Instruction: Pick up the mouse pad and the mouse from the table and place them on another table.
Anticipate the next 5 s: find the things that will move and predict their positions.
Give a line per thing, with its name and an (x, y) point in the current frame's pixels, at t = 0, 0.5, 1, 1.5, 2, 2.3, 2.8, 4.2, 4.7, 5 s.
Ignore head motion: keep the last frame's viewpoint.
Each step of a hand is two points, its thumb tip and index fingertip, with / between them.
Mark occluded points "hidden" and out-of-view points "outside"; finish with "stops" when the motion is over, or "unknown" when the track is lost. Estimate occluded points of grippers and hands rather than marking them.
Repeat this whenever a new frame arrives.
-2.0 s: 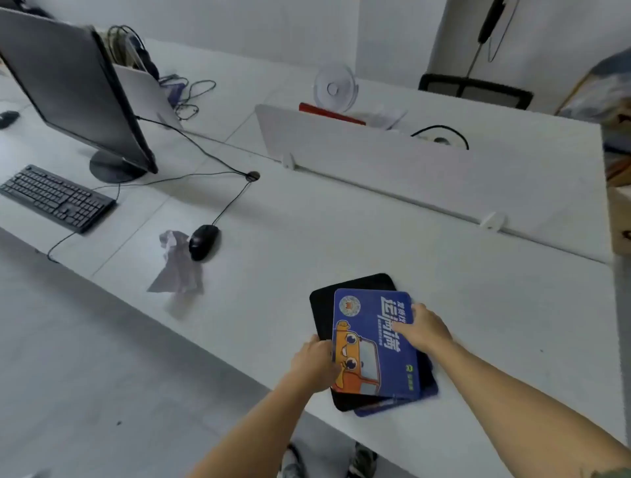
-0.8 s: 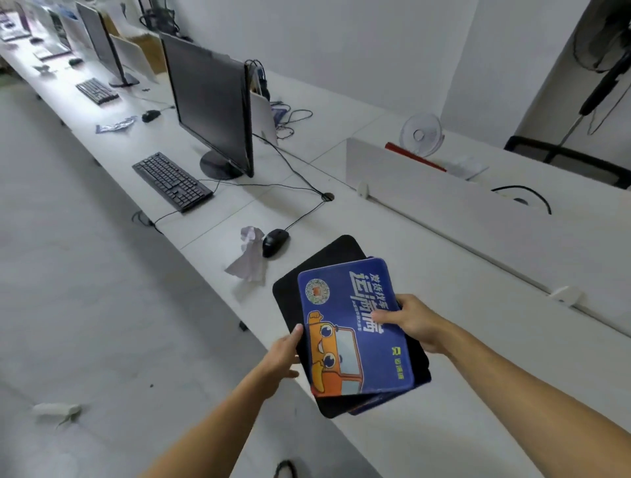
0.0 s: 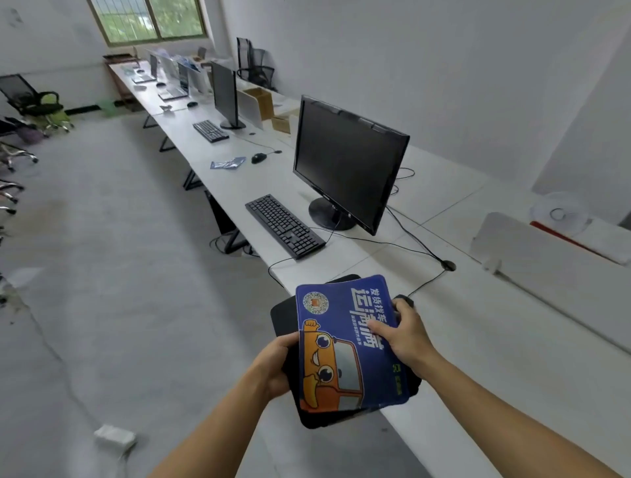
blue cartoon mouse pad with white lettering: (350, 344) (330, 289) (328, 272) (319, 264) (317, 265) (306, 239) (306, 239) hidden hidden hidden
black mouse pad: (330, 350) (293, 289) (269, 237) (247, 216) (246, 214) (232, 199) (175, 175) (141, 126) (160, 111) (194, 116)
left hand: (312, 335)/(322, 344) (297, 281)/(294, 289) (266, 242)/(262, 246) (252, 226)/(252, 228) (253, 222)/(253, 225) (238, 211)/(241, 211) (186, 188)/(190, 191) (144, 136)/(147, 137) (165, 123)/(167, 124) (179, 119)/(182, 119)
right hand: (368, 319)/(379, 310) (353, 277)/(356, 281) (345, 278)/(347, 279) (338, 275)/(343, 274) (331, 278)/(344, 282) (290, 225)/(290, 234) (212, 192)/(214, 202) (163, 136)/(169, 144) (188, 125)/(191, 126) (215, 125)/(219, 127)

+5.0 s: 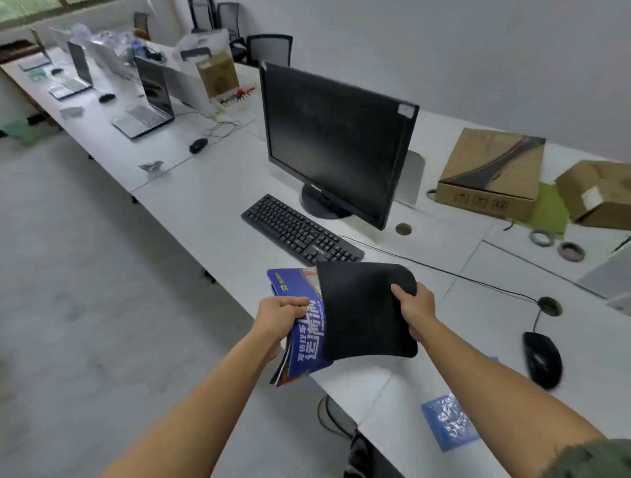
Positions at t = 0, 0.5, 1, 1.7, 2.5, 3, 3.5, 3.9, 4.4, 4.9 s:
black mouse pad: (367, 309) (385, 298) (379, 298) (375, 307) (268, 284) hidden hidden hidden hidden hidden
blue cartoon mouse pad with white lettering: (304, 320) (296, 312) (281, 306) (283, 295) (117, 282) (96, 236) (80, 177) (55, 147) (87, 139) (121, 123)
blue cartoon mouse pad with yellow lettering: hidden hidden hidden hidden (111, 325) (89, 269) (75, 207) (39, 174) (65, 153) (96, 130)
left hand: (302, 310)/(308, 305) (290, 297)/(291, 297) (277, 289)/(276, 290) (275, 279)/(275, 281) (72, 272)/(64, 266) (62, 229)/(52, 219) (51, 179)/(33, 170) (29, 148)/(35, 152) (64, 130)/(66, 132) (100, 115)/(100, 119)
right hand: (394, 283)/(399, 284) (409, 313)/(416, 313) (406, 313)/(416, 314) (412, 319)/(431, 316) (121, 258)/(141, 255) (102, 221)/(121, 218) (90, 168)/(93, 167) (65, 138)/(72, 142) (96, 135)/(102, 137) (133, 122)/(136, 123)

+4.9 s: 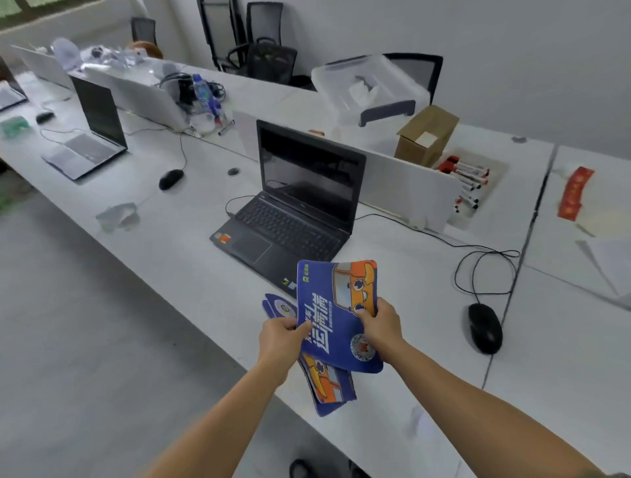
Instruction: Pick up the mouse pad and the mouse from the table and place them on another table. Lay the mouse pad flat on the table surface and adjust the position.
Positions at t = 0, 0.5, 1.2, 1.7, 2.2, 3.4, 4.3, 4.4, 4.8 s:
blue cartoon mouse pad with white lettering: (338, 314) (367, 286) (362, 288) (357, 281) (357, 281) hidden hidden hidden hidden
blue cartoon mouse pad with yellow lettering: (320, 370) (266, 294) (267, 290) (273, 289) (168, 274) (22, 185) (94, 163) (99, 160) (116, 162)
blue cartoon mouse pad with white lettering: (323, 406) (251, 342) (250, 335) (245, 336) hidden (7, 213) (12, 162) (16, 159) (29, 153)
left hand: (310, 320)/(308, 327) (266, 277)/(266, 279) (270, 271)/(269, 273) (266, 266)/(266, 257) (141, 266)/(142, 266) outside (7, 154)/(8, 149) (12, 152)/(12, 147) (24, 145)/(27, 144)
right hand: (357, 305)/(361, 305) (385, 286)/(387, 291) (376, 295)/(388, 299) (332, 259)/(337, 269) (176, 248)/(184, 240) (44, 180)/(49, 182) (97, 155)/(97, 156) (102, 154)/(103, 153) (117, 164)/(120, 164)

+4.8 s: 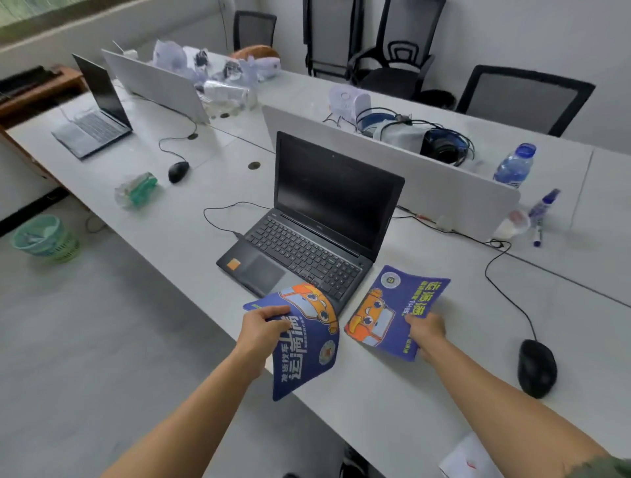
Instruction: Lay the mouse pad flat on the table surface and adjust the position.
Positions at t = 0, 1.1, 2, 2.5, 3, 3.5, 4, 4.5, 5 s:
blue cartoon mouse pad with yellow lettering: (396, 311) (388, 325) hidden hidden hidden hidden hidden hidden hidden
blue cartoon mouse pad with white lettering: (301, 337) (288, 309) (95, 258) (77, 187) (66, 163) (113, 154) (126, 154) stops
left hand: (289, 319)/(288, 311) (273, 288)/(273, 282) (32, 261)/(36, 250) (28, 205)/(36, 197) (17, 169)/(28, 164) (59, 153)/(69, 149) (72, 157)/(85, 156) (84, 156)/(98, 157) (97, 166)/(112, 164)
right hand: (404, 318)/(405, 317) (396, 336)/(412, 342) (98, 237)/(99, 233) (84, 167)/(79, 166) (75, 148)/(72, 151) (116, 141)/(116, 141) (131, 144)/(129, 144) (130, 157)/(129, 160) (146, 169)/(161, 170)

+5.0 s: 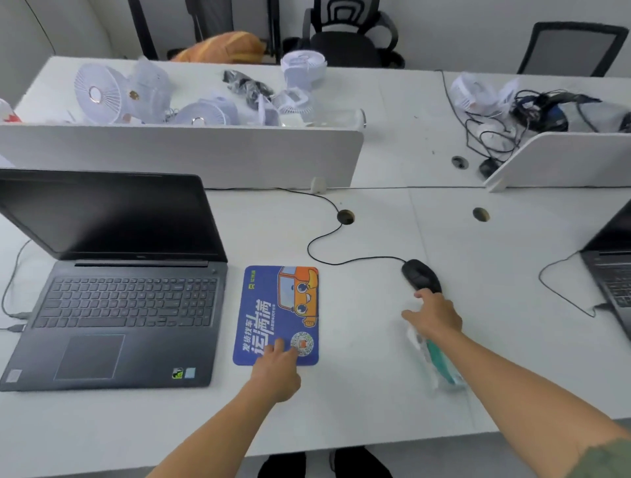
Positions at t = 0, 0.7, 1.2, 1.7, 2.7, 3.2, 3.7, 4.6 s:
black wired mouse: (422, 278) (417, 273) (423, 258) (430, 263) stops
left hand: (296, 370)/(295, 344) (311, 376)/(301, 338) (269, 355)/(263, 338) (260, 364)/(259, 339) (269, 375)/(257, 352) (270, 374)/(257, 350) (266, 356)/(257, 344) (284, 366)/(257, 346)
right hand: (407, 311)/(418, 296) (413, 288)/(425, 269) (412, 271)/(434, 256) (294, 322)/(290, 307) (278, 289)/(287, 262) (240, 268)/(250, 238) (278, 267)/(284, 245) (292, 283)/(294, 265)

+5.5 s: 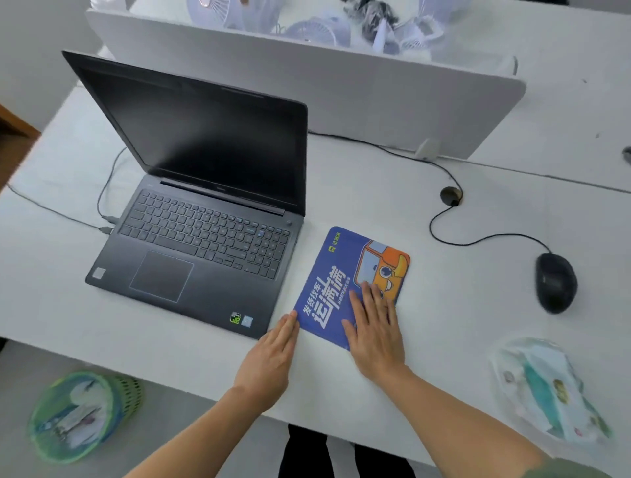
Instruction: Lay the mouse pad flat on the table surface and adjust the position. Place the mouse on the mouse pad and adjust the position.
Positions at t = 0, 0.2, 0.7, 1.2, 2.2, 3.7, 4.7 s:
blue cartoon mouse pad with white lettering: (351, 290) (350, 291) (351, 293) (341, 289) (371, 346) hidden hidden
left hand: (271, 391)/(289, 341) (271, 395)/(289, 345) (300, 348)/(311, 318) (292, 353)/(297, 315) outside/(471, 461) outside outside
right hand: (348, 318)/(357, 295) (389, 286)/(399, 264) (384, 293)/(395, 281) (370, 294)/(384, 276) outside/(606, 468) outside outside

